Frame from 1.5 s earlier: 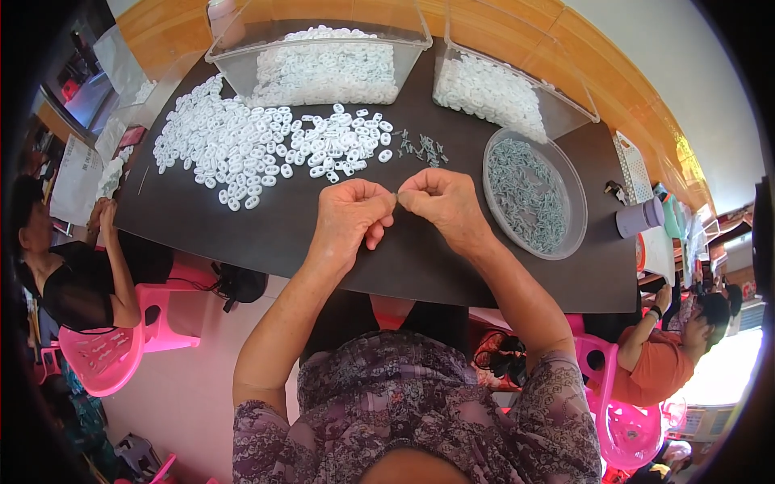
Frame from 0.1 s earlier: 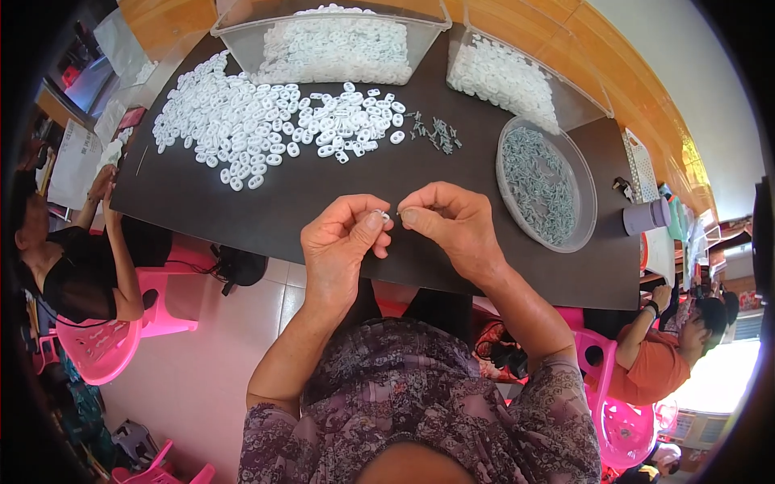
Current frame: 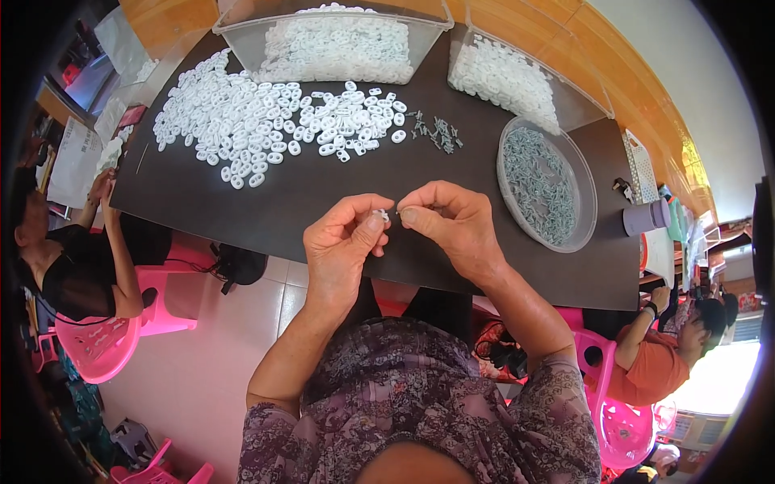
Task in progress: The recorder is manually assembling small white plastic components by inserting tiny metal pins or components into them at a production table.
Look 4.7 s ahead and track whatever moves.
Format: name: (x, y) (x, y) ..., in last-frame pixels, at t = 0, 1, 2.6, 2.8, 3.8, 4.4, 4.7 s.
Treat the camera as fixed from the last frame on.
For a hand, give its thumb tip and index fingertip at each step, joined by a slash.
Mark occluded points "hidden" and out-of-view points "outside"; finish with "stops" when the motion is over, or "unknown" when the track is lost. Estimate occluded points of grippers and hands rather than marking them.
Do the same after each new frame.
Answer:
small white plastic insert: (381, 215) (383, 222) (370, 204) (371, 204) (367, 208) (375, 217) (378, 218)
tiny grey metal pin: (397, 213) hidden (381, 204) (382, 202) (377, 207) (385, 213) (387, 216)
white oval two-hole plastic shell: (398, 136) (398, 136) (396, 146) (398, 153) (395, 205) stops
left hand: (383, 216)/(385, 200) (386, 223)/(385, 219) (371, 205)/(372, 200) (371, 206)/(372, 200) (368, 213)/(369, 198) (378, 219)/(379, 210) (383, 222)/(383, 213)

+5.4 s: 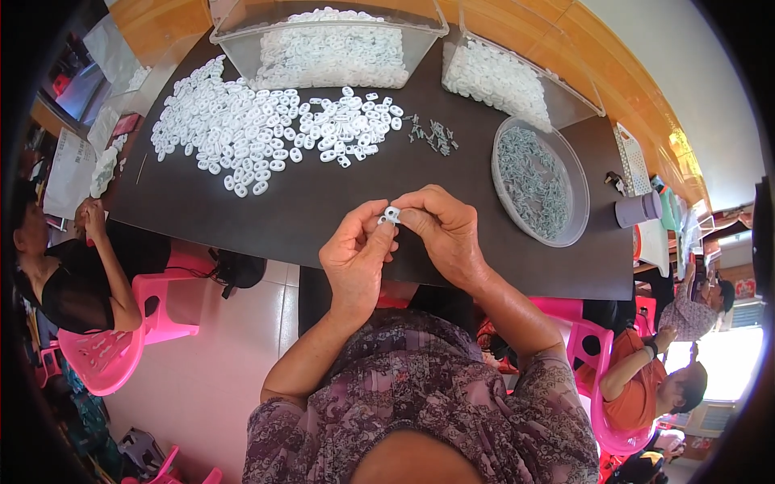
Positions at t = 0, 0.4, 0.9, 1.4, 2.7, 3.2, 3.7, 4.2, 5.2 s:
white oval two-hole plastic shell: (391, 214) (391, 216) (392, 216) (391, 214) (395, 220) (391, 222) (397, 226) (394, 233) (477, 104)
left hand: (389, 224)/(386, 202) (390, 225)/(387, 204) (391, 225)/(388, 201) (387, 220)/(389, 200) (387, 224)/(390, 207) (381, 223)/(385, 210) (385, 231)/(390, 218) (380, 240)/(383, 224) (352, 200)/(352, 186)
right hand: (405, 213)/(398, 206) (406, 214)/(399, 207) (407, 214)/(400, 208) (403, 232)/(395, 208) (403, 230)/(402, 203) (397, 233)/(398, 205) (395, 234)/(404, 212) (386, 241)/(400, 220) (484, 106)/(487, 98)

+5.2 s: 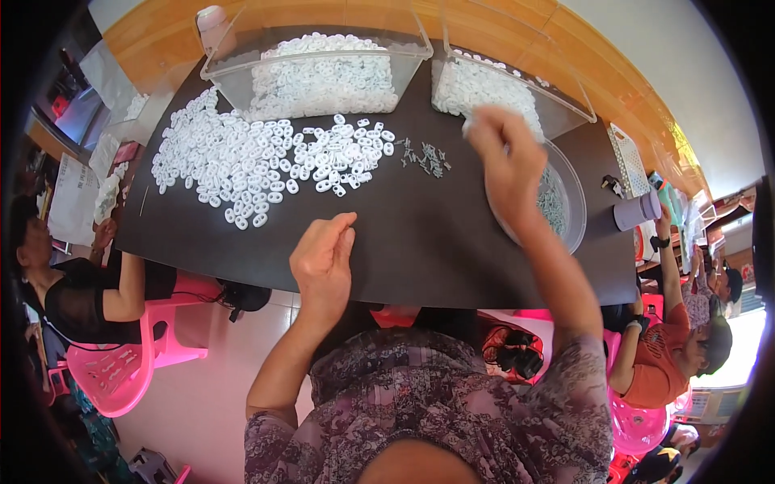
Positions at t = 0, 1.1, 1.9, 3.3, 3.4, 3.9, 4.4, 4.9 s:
small heap of grey metal pins: (426, 159) (424, 156) (421, 169) (413, 171) stops
left hand: (351, 228)/(351, 214) (342, 229)/(356, 212) (341, 226)/(349, 214) (337, 233)/(347, 215) (338, 233)/(348, 215) (340, 226)/(348, 213) (324, 217)/(327, 202) (331, 195)/(342, 184)
right hand: (476, 127)/(479, 118) (434, 156)/(424, 145) (439, 158)/(431, 146) (452, 158)/(451, 152) (443, 160)/(439, 155) (436, 191)/(432, 177) (410, 200)/(411, 201) (413, 211)/(414, 207)

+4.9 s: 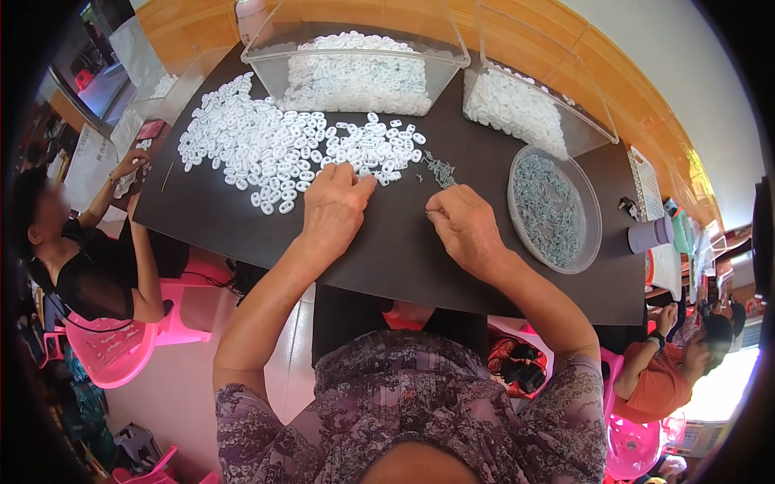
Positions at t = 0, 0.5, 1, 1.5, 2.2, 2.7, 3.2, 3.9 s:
tiny grey metal pin: (425, 209) (422, 216) (421, 222) (410, 236) (406, 242) (404, 243) (399, 245) hidden
left hand: (356, 191)/(369, 181) (370, 203)/(374, 200) (367, 213)/(375, 207) (397, 233)/(400, 227) (399, 242)/(403, 239) (399, 243)/(402, 240) (394, 245)/(399, 243) (392, 241)/(396, 237)
right hand: (435, 214)/(437, 210) (433, 220)/(430, 210) (428, 229)/(427, 219) (419, 241)/(418, 225) (415, 247)/(413, 229) (411, 248)/(409, 233) (406, 246)/(404, 238) (405, 239)/(404, 240)

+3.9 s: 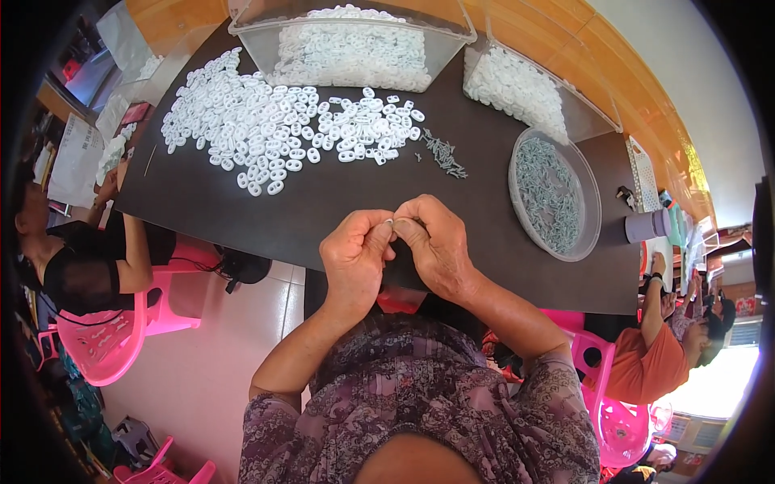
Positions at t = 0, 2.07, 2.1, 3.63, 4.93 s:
small white plastic insert: (389, 221) (370, 211) (371, 211) (387, 222) hidden
tiny grey metal pin: hidden (380, 210) (381, 210) (396, 221) hidden
white oval two-hole plastic shell: hidden (391, 211) (392, 212) (405, 215) (402, 223)
left hand: (389, 223)/(394, 219) (366, 210)/(372, 205) (368, 211)/(374, 205) (390, 227)/(390, 212) (394, 224)/(396, 204)
right hand: (403, 220)/(402, 222) (395, 213)/(387, 205) (396, 213)/(388, 204) (416, 215)/(406, 205) (409, 237)/(406, 210)

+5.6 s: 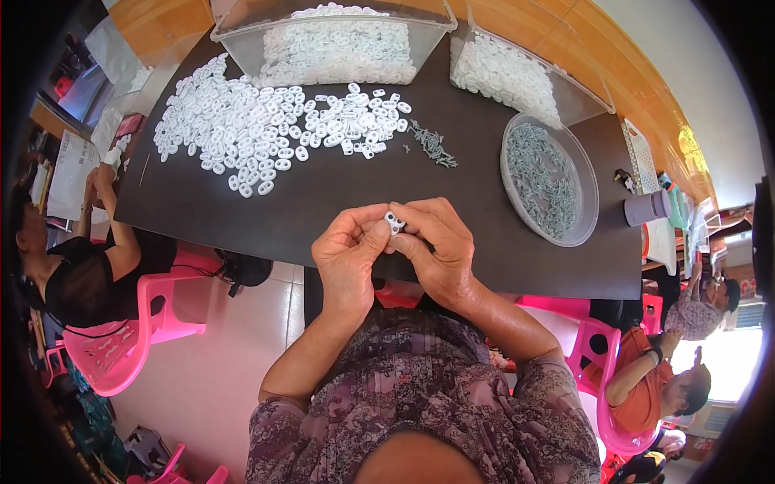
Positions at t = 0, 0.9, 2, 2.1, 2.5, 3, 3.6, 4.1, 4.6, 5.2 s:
white oval two-hole plastic shell: (395, 223) (394, 228) (391, 228) (390, 230) (392, 232) (392, 242) (390, 228) (522, 37) hidden hidden
left hand: (386, 224)/(386, 206) (382, 227)/(385, 211) (380, 232)/(384, 210) (380, 233)/(383, 211) (380, 237)/(385, 216) (381, 245)/(381, 229) (378, 228)/(378, 214) (336, 155)/(348, 141) (334, 152)/(341, 146) (346, 153)/(341, 152)
right hand: (398, 238)/(399, 208) (400, 238)/(397, 210) (393, 241)/(395, 217) (392, 242)/(395, 218) (391, 240)/(399, 220) (390, 245)/(398, 228) (410, 226)/(410, 214) (527, 36)/(530, 30) (464, 96)/(459, 87) (420, 150)/(417, 145)

